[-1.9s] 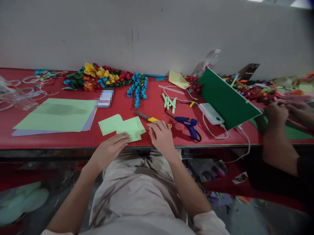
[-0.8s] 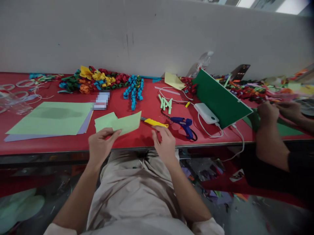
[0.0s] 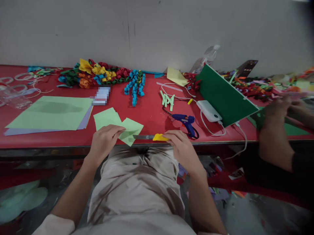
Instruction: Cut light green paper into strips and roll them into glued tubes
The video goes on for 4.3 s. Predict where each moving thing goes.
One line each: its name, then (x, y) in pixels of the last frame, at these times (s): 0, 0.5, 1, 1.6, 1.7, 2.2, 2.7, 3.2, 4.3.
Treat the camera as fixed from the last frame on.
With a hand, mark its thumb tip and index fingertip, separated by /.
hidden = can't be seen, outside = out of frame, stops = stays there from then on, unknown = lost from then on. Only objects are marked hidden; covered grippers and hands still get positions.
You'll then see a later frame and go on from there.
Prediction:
yellow utility knife: (156, 137) (151, 132) (154, 130) (151, 130) (151, 130) (148, 126) (145, 122) (148, 116) (151, 117)
light green paper square: (130, 131) (133, 129) (131, 129) (131, 130) (131, 130) (131, 130) (132, 130) (127, 132) (137, 135)
left hand: (121, 131)/(124, 130) (137, 132)/(138, 122) (134, 135)/(138, 123) (131, 131)/(135, 124) (131, 131)/(134, 123) (130, 132)/(132, 120) (131, 133)/(134, 122) (126, 144)/(131, 135) (132, 128)/(129, 121)
right hand: (172, 140)/(163, 136) (156, 136)/(154, 130) (157, 133)/(155, 129) (155, 133)/(153, 129) (155, 133)/(153, 129) (151, 129)/(150, 125) (147, 125)/(146, 121) (151, 119)/(151, 113) (141, 130)/(143, 132)

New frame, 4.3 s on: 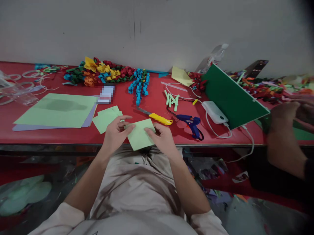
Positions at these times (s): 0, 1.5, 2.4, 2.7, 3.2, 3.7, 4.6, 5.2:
light green paper square: (141, 134) (141, 133) (145, 131) (145, 130) (143, 126) (144, 130) (143, 128) (143, 131)
left hand: (136, 127)/(133, 120) (140, 125)/(136, 128) (133, 127)/(136, 122) (142, 136)/(142, 134) (142, 126)/(136, 115) (142, 129)/(141, 126) (145, 130)/(141, 126) (143, 127)/(142, 129)
right hand: (145, 129)/(147, 132) (146, 130)/(145, 128) (152, 124)/(149, 126) (151, 124)/(148, 125) (147, 129)/(147, 124) (151, 132)/(145, 128) (146, 129)/(144, 126) (148, 128)/(142, 129)

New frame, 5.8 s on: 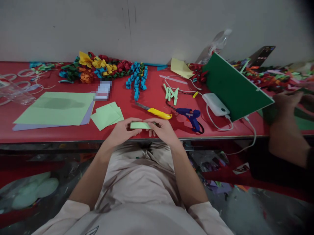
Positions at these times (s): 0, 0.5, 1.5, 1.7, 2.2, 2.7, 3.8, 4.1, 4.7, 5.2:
left hand: (142, 129)/(141, 122) (139, 122)/(141, 121) (138, 125)/(141, 122) (139, 124)/(140, 123) (142, 124)/(140, 124) (135, 124)/(141, 123) (142, 131)/(145, 127) (141, 127)/(140, 120) (139, 127)/(141, 124) (140, 128)/(142, 128)
right hand: (147, 124)/(143, 122) (148, 123)/(143, 121) (148, 126)/(143, 123) (148, 127)/(143, 124) (145, 126)/(142, 125) (147, 123)/(144, 124) (147, 125)/(144, 122) (146, 127)/(144, 123) (147, 128)/(144, 125) (145, 128)/(141, 129)

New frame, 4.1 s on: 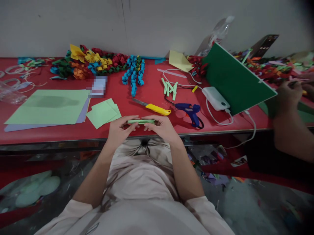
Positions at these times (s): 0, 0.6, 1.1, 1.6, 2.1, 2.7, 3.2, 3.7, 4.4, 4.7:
blue hot glue gun: (190, 109) (190, 109) (190, 109) (190, 109) (190, 109) (191, 110) (183, 125) (174, 125) (188, 124) (200, 117)
light green paper square: (141, 121) (141, 123) (142, 123) (144, 124) (149, 126) (160, 123) (157, 123) (153, 124) (158, 124) (160, 124)
left hand: (139, 124)/(138, 117) (137, 124)/(139, 121) (138, 126)/(140, 125) (137, 121)/(138, 121) (139, 127)/(143, 124) (151, 123)/(155, 122) (149, 124)/(152, 121) (149, 125)/(152, 121) (150, 124)/(153, 124) (149, 125)/(153, 125)
right hand: (144, 124)/(142, 120) (146, 125)/(142, 122) (143, 125)/(140, 127) (150, 128)/(148, 123) (159, 124)/(155, 124) (190, 115)/(189, 114) (182, 131)/(183, 132) (175, 130)/(176, 130) (187, 130)/(191, 134) (195, 124)/(193, 122)

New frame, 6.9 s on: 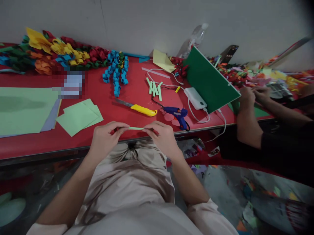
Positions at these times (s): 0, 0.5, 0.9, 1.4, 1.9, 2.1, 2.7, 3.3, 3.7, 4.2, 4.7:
light green paper square: (135, 129) (128, 132) (154, 92) hidden hidden hidden hidden hidden hidden hidden hidden
light green paper square: (76, 118) (76, 118) (76, 118) (80, 120) (81, 121) (107, 128) (128, 130) (129, 130) (129, 131) (132, 127) (130, 125)
left hand: (126, 128)/(128, 128) (119, 134)/(125, 134) (98, 126)/(96, 113) (92, 127)/(97, 122) (76, 125)/(81, 118) (92, 126)/(90, 123) (121, 121)/(122, 120) (126, 123)/(124, 121) (127, 123)/(126, 122) (121, 133)/(123, 119) (128, 126)/(125, 118)
right hand: (145, 129)/(143, 131) (132, 132)/(130, 133) (154, 102)/(156, 97) (148, 119)/(142, 116) (147, 122)/(141, 118) (135, 127)/(132, 117) (136, 124)/(129, 121) (132, 122)/(130, 120) (130, 123)/(129, 122) (136, 118)/(133, 116) (136, 118)/(132, 117)

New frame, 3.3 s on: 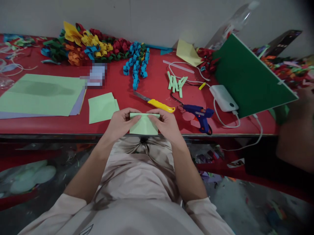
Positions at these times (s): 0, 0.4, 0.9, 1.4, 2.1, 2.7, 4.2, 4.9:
light green paper square: (144, 124) (144, 125) (147, 121) (145, 119) stops
left hand: (143, 117)/(141, 114) (144, 117)/(142, 116) (137, 125)/(140, 112) (145, 120)/(143, 111) (145, 117)/(139, 108) (143, 115)/(139, 109) (146, 118)/(143, 116) (142, 112)/(142, 111)
right hand: (149, 116)/(147, 114) (146, 117)/(145, 116) (154, 112)/(150, 111) (153, 113)/(149, 111) (148, 123)/(147, 113) (150, 118)/(150, 106) (147, 120)/(145, 116) (147, 122)/(145, 113)

